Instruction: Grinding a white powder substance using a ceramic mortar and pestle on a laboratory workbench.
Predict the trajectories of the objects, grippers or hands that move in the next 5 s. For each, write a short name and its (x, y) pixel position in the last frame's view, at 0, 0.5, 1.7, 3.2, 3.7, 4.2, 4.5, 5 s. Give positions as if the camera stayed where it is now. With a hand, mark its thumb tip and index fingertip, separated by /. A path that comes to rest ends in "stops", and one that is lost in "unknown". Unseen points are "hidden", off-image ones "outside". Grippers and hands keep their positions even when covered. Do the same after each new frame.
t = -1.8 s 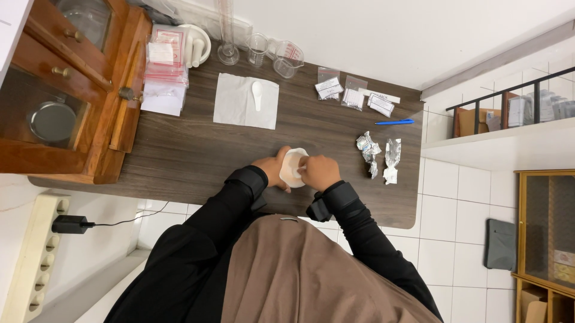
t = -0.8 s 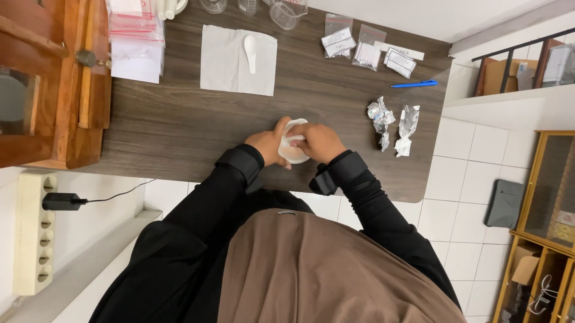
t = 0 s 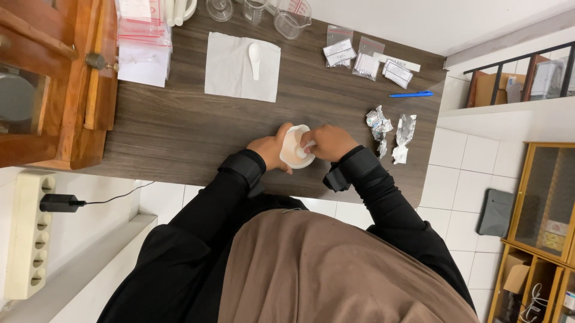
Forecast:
right hand: (307, 149)/(304, 146) (298, 153)/(296, 148) (307, 143)/(309, 138) (300, 149)/(303, 146) (301, 138)/(304, 133) (300, 147)/(305, 144) (295, 149)/(300, 146) (291, 146)/(294, 141)

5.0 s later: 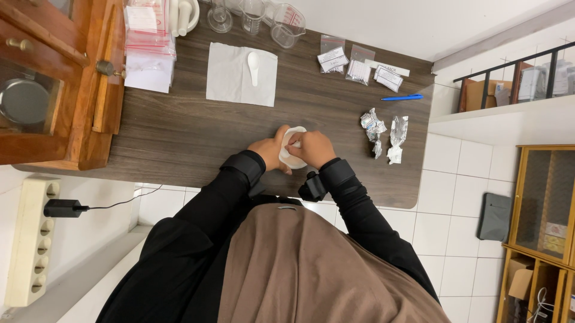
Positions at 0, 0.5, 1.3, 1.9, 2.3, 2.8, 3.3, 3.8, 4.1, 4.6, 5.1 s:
white ceramic pestle: (296, 145) (296, 142) (302, 137) (305, 143) (300, 143) (302, 152) (297, 154) (298, 157) (294, 154) (306, 147) (301, 153)
right hand: (288, 149)/(292, 144) (287, 146)/(291, 142) (295, 137)/(299, 137) (303, 144)/(304, 139) (300, 147)/(298, 138) (304, 155)/(300, 149) (298, 159)/(294, 151) (299, 160)/(297, 155) (293, 159)/(291, 150) (306, 150)/(309, 144) (293, 156)/(297, 152)

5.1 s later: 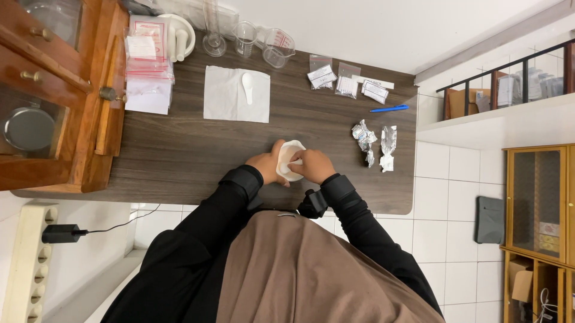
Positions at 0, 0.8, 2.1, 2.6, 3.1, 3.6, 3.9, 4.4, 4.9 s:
right hand: (289, 166)/(293, 162) (301, 159)/(302, 155) (290, 159)/(291, 152) (286, 167)/(286, 159) (293, 167)/(297, 162) (296, 156)/(299, 151) (295, 159)/(298, 154) (291, 165)/(293, 158) (296, 158)/(299, 153)

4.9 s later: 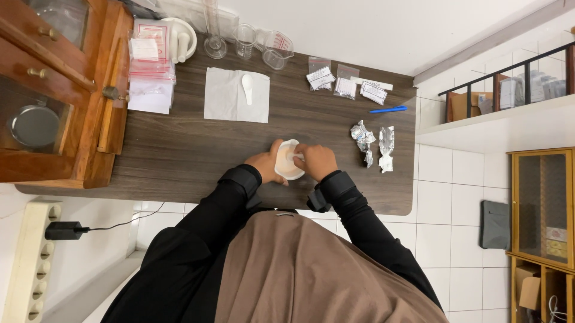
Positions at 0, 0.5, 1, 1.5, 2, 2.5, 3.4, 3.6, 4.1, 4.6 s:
white ceramic pestle: (296, 155) (290, 159) (293, 165) (299, 160) (294, 166) (290, 160) (299, 170) (298, 170) (303, 171) (303, 168)
right hand: (296, 159)/(299, 154) (290, 163)/(291, 156) (292, 168)/(293, 163) (299, 162)/(301, 157) (291, 169)/(291, 163) (286, 164)/(287, 158) (301, 175)/(301, 168) (302, 177)/(302, 166) (304, 180)/(310, 175) (302, 173)/(301, 174)

